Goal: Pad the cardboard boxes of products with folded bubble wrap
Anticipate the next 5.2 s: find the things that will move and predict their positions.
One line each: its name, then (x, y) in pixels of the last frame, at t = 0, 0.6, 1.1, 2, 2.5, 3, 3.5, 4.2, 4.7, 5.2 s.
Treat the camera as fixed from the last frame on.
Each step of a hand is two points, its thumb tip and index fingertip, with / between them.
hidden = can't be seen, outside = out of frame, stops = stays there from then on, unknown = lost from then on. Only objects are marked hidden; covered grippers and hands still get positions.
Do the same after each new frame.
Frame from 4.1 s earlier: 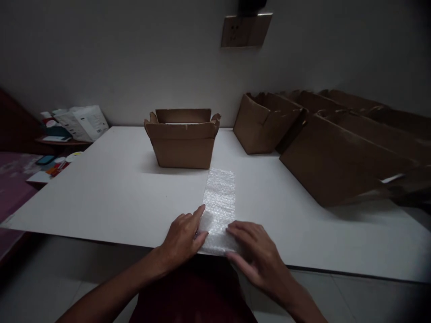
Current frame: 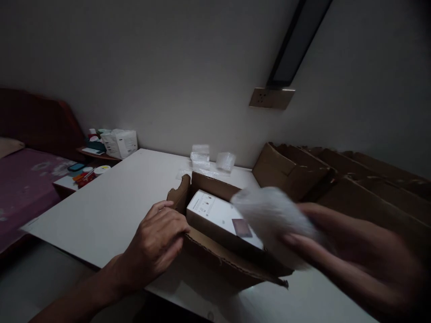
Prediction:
bubble wrap sheet: (276, 224) (214, 232) (214, 231) (213, 229) (203, 241) (197, 248) hidden hidden hidden hidden
cardboard box with white product carton: (226, 233) (225, 234) (226, 235) (229, 238) (227, 223) (204, 234) (138, 174) (141, 144) (138, 141) (136, 144)
left hand: (178, 230)/(192, 232) (189, 232)/(199, 234) (186, 233)/(197, 233) (177, 233)/(187, 225) (190, 232)/(188, 210) (156, 254)/(150, 232) (124, 198)/(111, 183) (138, 165)/(128, 159) (136, 162)/(131, 158) (136, 169)/(127, 165)
right hand: (261, 229)/(258, 220) (232, 238)/(229, 240) (235, 234)/(236, 237) (233, 220)/(227, 221) (254, 265)/(251, 252) (229, 253)/(230, 257) (161, 182)/(165, 171) (147, 164)/(154, 155) (146, 158)/(152, 153) (141, 193)/(147, 183)

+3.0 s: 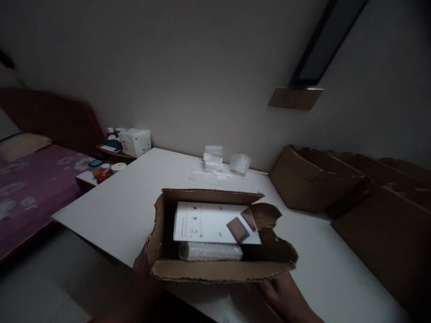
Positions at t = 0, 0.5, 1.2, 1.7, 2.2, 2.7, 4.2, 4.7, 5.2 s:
cardboard box with white product carton: (219, 238) (151, 173) (153, 143) (149, 140) (151, 143) stops
cardboard box with red snack packets: (310, 179) (310, 179) (310, 179) (310, 179) (310, 179) (310, 179) (197, 213) (200, 217) (208, 205)
bubble wrap sheet: (240, 163) (240, 163) (240, 163) (240, 163) (240, 163) (240, 163) (240, 163) (241, 163) (272, 173)
left hand: (169, 252)/(164, 231) (139, 195)/(128, 181) (151, 164)/(142, 158) (149, 161)/(144, 157) (149, 168)/(141, 164) (183, 204)/(184, 195) (184, 220)/(174, 203) (179, 226)/(168, 205) unknown
right hand: (245, 259)/(245, 263) (174, 182)/(178, 171) (160, 163)/(167, 155) (159, 158)/(165, 153) (154, 191)/(160, 182) (252, 188)/(255, 177) (261, 242)/(245, 224) (242, 174)/(238, 166) (279, 170)/(274, 172)

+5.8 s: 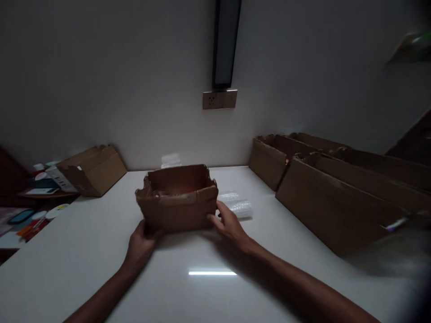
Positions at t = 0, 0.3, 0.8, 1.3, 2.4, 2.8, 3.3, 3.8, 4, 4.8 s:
cardboard box with red snack packets: (178, 199) (183, 182) stops
bubble wrap sheet: (235, 205) (229, 207) (227, 238) (221, 257) (221, 263) (220, 263) (219, 277) (220, 290) (218, 287) (228, 293)
left hand: (161, 227)/(154, 219) (164, 206)/(161, 202) (156, 214)/(153, 207) (196, 316)/(197, 260) (212, 280)/(210, 254) (209, 294)/(213, 267) (209, 310)/(216, 281) (209, 322)/(218, 286) (206, 294)/(205, 265) (203, 269)/(197, 232)
right hand: (209, 216)/(205, 201) (223, 192)/(222, 192) (253, 242)/(247, 234) (230, 305)/(222, 306) outside/(230, 306) (244, 299)/(232, 283) (241, 313)/(229, 295) (241, 317)/(227, 295) (238, 321)/(228, 292) (232, 295)/(222, 280)

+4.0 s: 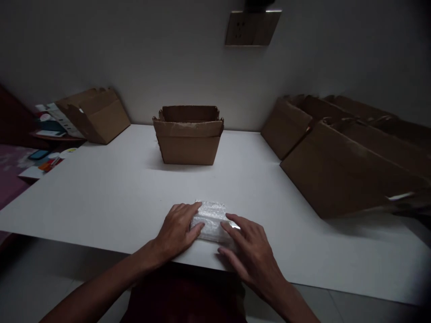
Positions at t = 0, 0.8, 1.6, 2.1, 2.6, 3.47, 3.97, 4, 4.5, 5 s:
cardboard box with red snack packets: (189, 135) (189, 135) (190, 178) (183, 182) (194, 191) (105, 160) (44, 146) (44, 146) (55, 145) (55, 145)
bubble wrap sheet: (211, 222) (220, 226) (198, 196) (186, 179) (198, 180) (117, 153) (44, 138) (44, 138) hidden hidden
left hand: (200, 224)/(203, 206) (202, 207)/(200, 179) (161, 195)/(177, 195) (157, 213)/(177, 209) (151, 210)/(146, 187) (98, 189)/(92, 181) (54, 176)/(30, 167) (56, 175)/(31, 166) (65, 178)/(51, 174) (137, 200)/(139, 189)
right hand: (224, 243)/(219, 225) (223, 227)/(216, 218) unknown

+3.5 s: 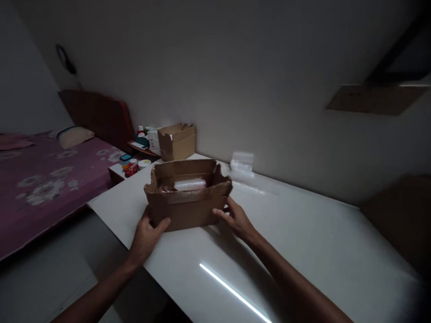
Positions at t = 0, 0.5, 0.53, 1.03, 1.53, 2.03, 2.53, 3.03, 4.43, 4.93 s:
cardboard box with red snack packets: (189, 195) (143, 161) stops
bubble wrap sheet: (190, 185) (142, 154) (142, 154) hidden hidden hidden hidden hidden hidden hidden
cardboard box with purple-white packs: outside outside outside outside outside hidden (306, 268) (325, 248) (319, 228) (319, 228)
bubble wrap sheet: (253, 187) (253, 187) (253, 187) (253, 187) (253, 187) (253, 187) (253, 187) (253, 187) (223, 256) (230, 275)
left hand: (169, 216)/(163, 203) (137, 185)/(127, 173) (138, 184)/(127, 172) (141, 188)/(133, 180) (186, 235)/(188, 222) outside/(273, 303) (239, 281)/(235, 238) (254, 245)/(256, 221) (220, 287)/(213, 289) (227, 316)/outside
right hand: (215, 208)/(214, 199) (163, 172)/(168, 165) (163, 173)/(168, 164) (163, 192)/(165, 184) (283, 249)/(282, 241) outside outside (336, 296)/(333, 289) (328, 283)/(328, 284) outside/(242, 313)

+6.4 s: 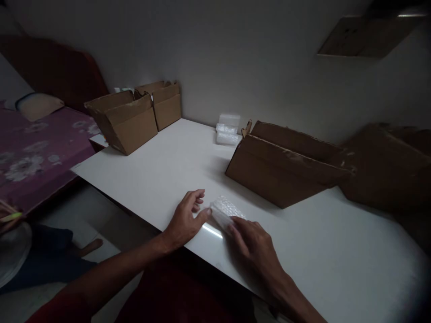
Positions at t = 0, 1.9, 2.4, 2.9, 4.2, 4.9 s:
cardboard box with purple-white packs: (286, 166) (284, 209) (279, 206) (279, 211) (279, 211) (269, 207)
bubble wrap sheet: (224, 215) hidden (291, 197) (304, 196) (285, 204) (288, 197)
left hand: (212, 213)/(208, 196) (243, 223)/(263, 228) (256, 196)/(254, 199) (282, 195)/(291, 191) (228, 188)/(229, 197) (215, 213)/(217, 194)

